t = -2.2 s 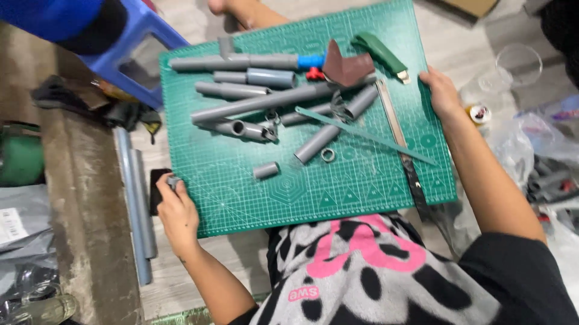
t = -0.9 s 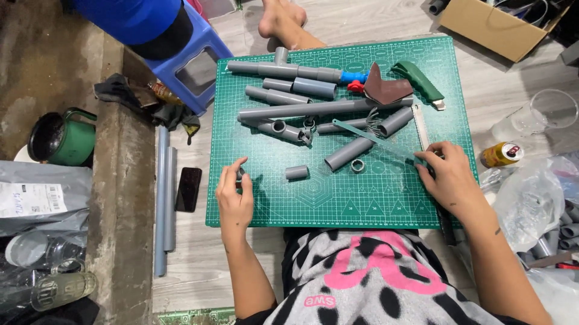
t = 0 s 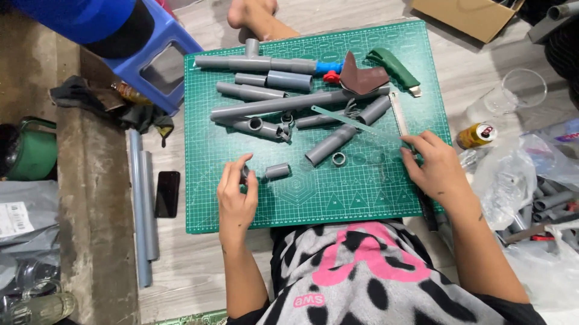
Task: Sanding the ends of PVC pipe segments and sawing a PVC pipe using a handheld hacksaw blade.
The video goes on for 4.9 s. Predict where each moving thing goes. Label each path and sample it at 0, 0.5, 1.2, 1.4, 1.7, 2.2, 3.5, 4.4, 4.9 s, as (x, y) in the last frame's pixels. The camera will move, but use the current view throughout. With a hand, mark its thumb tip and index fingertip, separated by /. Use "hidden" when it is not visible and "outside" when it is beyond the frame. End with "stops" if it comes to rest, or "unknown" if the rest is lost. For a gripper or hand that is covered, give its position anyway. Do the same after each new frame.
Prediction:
teal hacksaw blade: (366, 128) (372, 134) (372, 132) (372, 131) (371, 133) (371, 132) (375, 110) (422, 121) (415, 122)
small gray PVC ring: (245, 172) (328, 160) (346, 170) (350, 174) (354, 174) (367, 211) (373, 227) (364, 190) (321, 182)
left hand: (252, 173)/(253, 154) (297, 174)/(300, 155) (315, 183)/(308, 171) (320, 185)/(312, 174) (323, 187)/(319, 172) (350, 218)/(349, 206) (353, 196)/(349, 187) (354, 181)/(353, 167) (311, 179)/(305, 167)
right hand: (404, 151)/(402, 140) (407, 153)/(408, 143) (410, 151)/(409, 141) (409, 152)/(407, 142) (406, 154)/(408, 146) (412, 146)/(412, 142) (411, 124)/(411, 121) (435, 145)/(432, 135) (421, 178)/(424, 146)

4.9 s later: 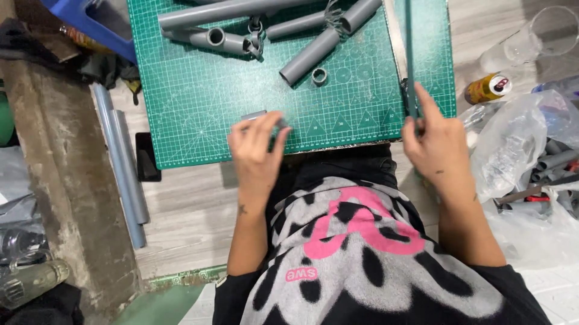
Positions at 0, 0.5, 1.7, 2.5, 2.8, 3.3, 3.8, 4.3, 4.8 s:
teal hacksaw blade: (410, 54) (418, 56) (325, 66) (414, 39) (404, 46) (409, 53) stops
small gray PVC ring: (280, 125) (253, 114) (296, 126) (296, 123) (262, 93) (278, 67) stops
short gray PVC pipe segment: (255, 116) (255, 116) (255, 116) (255, 116) (255, 116) (255, 116) (247, 102) (153, 128) (153, 130)
left hand: (290, 129)/(282, 114) (258, 121)/(255, 102) (304, 130)/(297, 111) (304, 126)/(299, 113) (270, 97)/(262, 76) (242, 109)/(232, 87) (255, 113)/(251, 91) (158, 138)/(150, 124) (160, 138)/(151, 125)
right hand: (412, 123)/(418, 84) (421, 116)/(426, 83) (366, 112)/(353, 92) (428, 78)/(428, 59) (416, 80)/(419, 66) (426, 75)/(420, 54) (412, 89)/(411, 73) (446, 84)/(450, 58) (458, 70)/(456, 38)

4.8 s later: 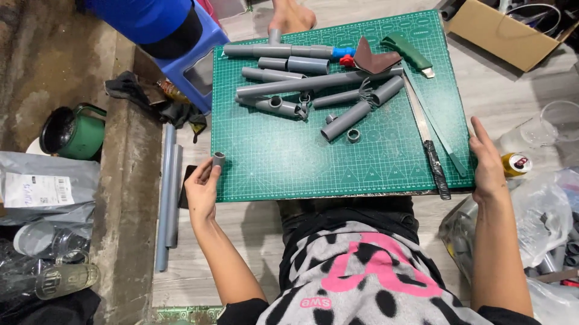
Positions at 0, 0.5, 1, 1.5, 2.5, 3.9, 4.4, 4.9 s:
green cutting mat: (337, 110) (339, 118) (326, 118) stops
short gray PVC pipe segment: (218, 162) (231, 168) (272, 169) (275, 160) (275, 160) (281, 140) (254, 129) (264, 132)
left hand: (220, 170)/(214, 159) (231, 175)/(226, 164) (275, 172)/(271, 162) (216, 174)/(230, 168) (275, 171)/(271, 153) (285, 146)/(281, 135) (255, 125)/(250, 119) (320, 93)/(324, 78)
right hand: (472, 142)/(470, 119) (471, 147)/(475, 125) (344, 250)/(324, 239) (409, 211)/(410, 218) (337, 295)/(341, 290) (431, 188)/(431, 173) (432, 185)/(431, 170) (430, 181)/(432, 160)

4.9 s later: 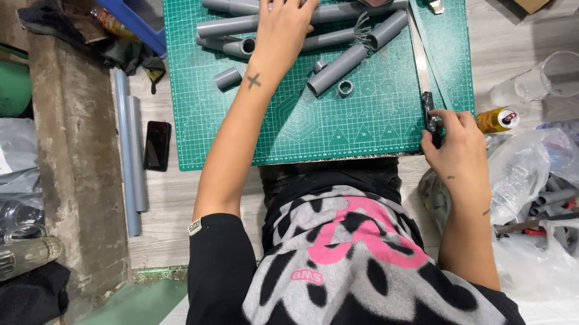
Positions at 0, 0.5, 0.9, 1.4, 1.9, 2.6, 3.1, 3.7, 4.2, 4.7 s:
saw blade with black taped handle: (424, 81) (424, 81) (424, 81) (434, 83) (455, 85) (468, 81) (458, 69) (455, 60) (447, 87) (410, 94)
long gray PVC pipe: (303, 17) (253, 8) (238, 109) (264, 119) (263, 117) (262, 111) (266, 87) (279, 75) (304, 74) (310, 74)
left hand: (306, 22)/outside (277, 9)/outside (226, 113)/(238, 103) (267, 128)/(270, 107) (333, 159)/(313, 110) (331, 147)/(312, 101) (329, 127)/(313, 78) (335, 114)/(323, 64) (350, 86)/(348, 58) (370, 71)/(372, 55)
right hand: (428, 135)/(433, 112) (429, 131)/(434, 107) (426, 128)/(434, 105) (443, 123)/(446, 109) (445, 132)/(452, 114) (446, 117)/(459, 96) (443, 101)/(455, 81) (446, 75)/(454, 55) (433, 126)/(444, 105) (410, 131)/(399, 131)

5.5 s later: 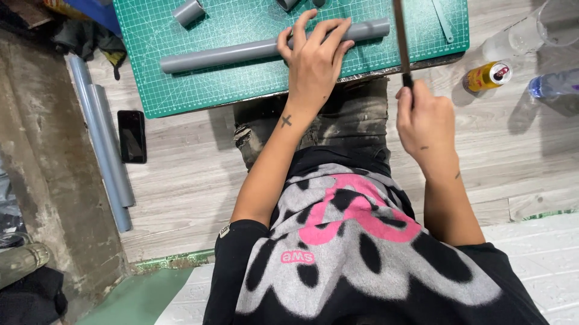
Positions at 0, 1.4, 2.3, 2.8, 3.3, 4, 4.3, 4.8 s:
saw blade with black taped handle: (404, 52) (385, 57) (405, 77) (404, 79) (407, 55) (387, 50) stops
long gray PVC pipe: (275, 47) (275, 47) (260, 59) (260, 60) (262, 52) (274, 57) (274, 56) (272, 53)
left hand: (350, 39)/(348, 19) (351, 34)/(346, 13) (331, 76)/(329, 54) (330, 77)/(328, 56) (341, 52)/(335, 32) (356, 48)/(348, 33) stops
right hand: (406, 92)/(403, 98) (384, 97)/(390, 102) (402, 95)/(410, 102) (401, 95)/(408, 102) (399, 96)/(405, 102) (382, 88)/(390, 93) (383, 86)/(390, 92) (383, 81)/(391, 89)

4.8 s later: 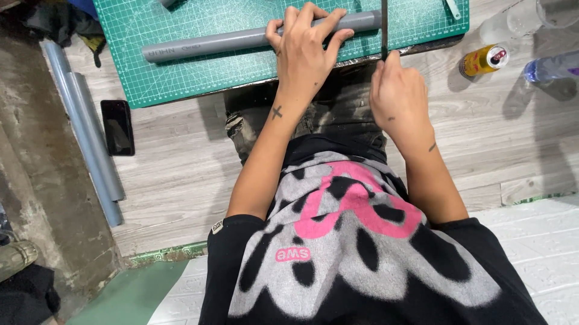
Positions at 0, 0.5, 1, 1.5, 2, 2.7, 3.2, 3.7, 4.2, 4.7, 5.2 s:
saw blade with black taped handle: (385, 32) (386, 31) (385, 28) (383, 25) (382, 19) (382, 15) (381, 39) (381, 67) (381, 24) (382, 52) (384, 25)
right hand: (380, 68)/(388, 76) (382, 70)/(388, 79) (380, 64)/(388, 74) (379, 59)/(386, 68) (378, 51)/(385, 62) (378, 44)/(385, 56) (377, 83)/(387, 91) (378, 116)/(387, 123) (377, 61)/(386, 69) (378, 100)/(387, 105) (379, 71)/(388, 77)

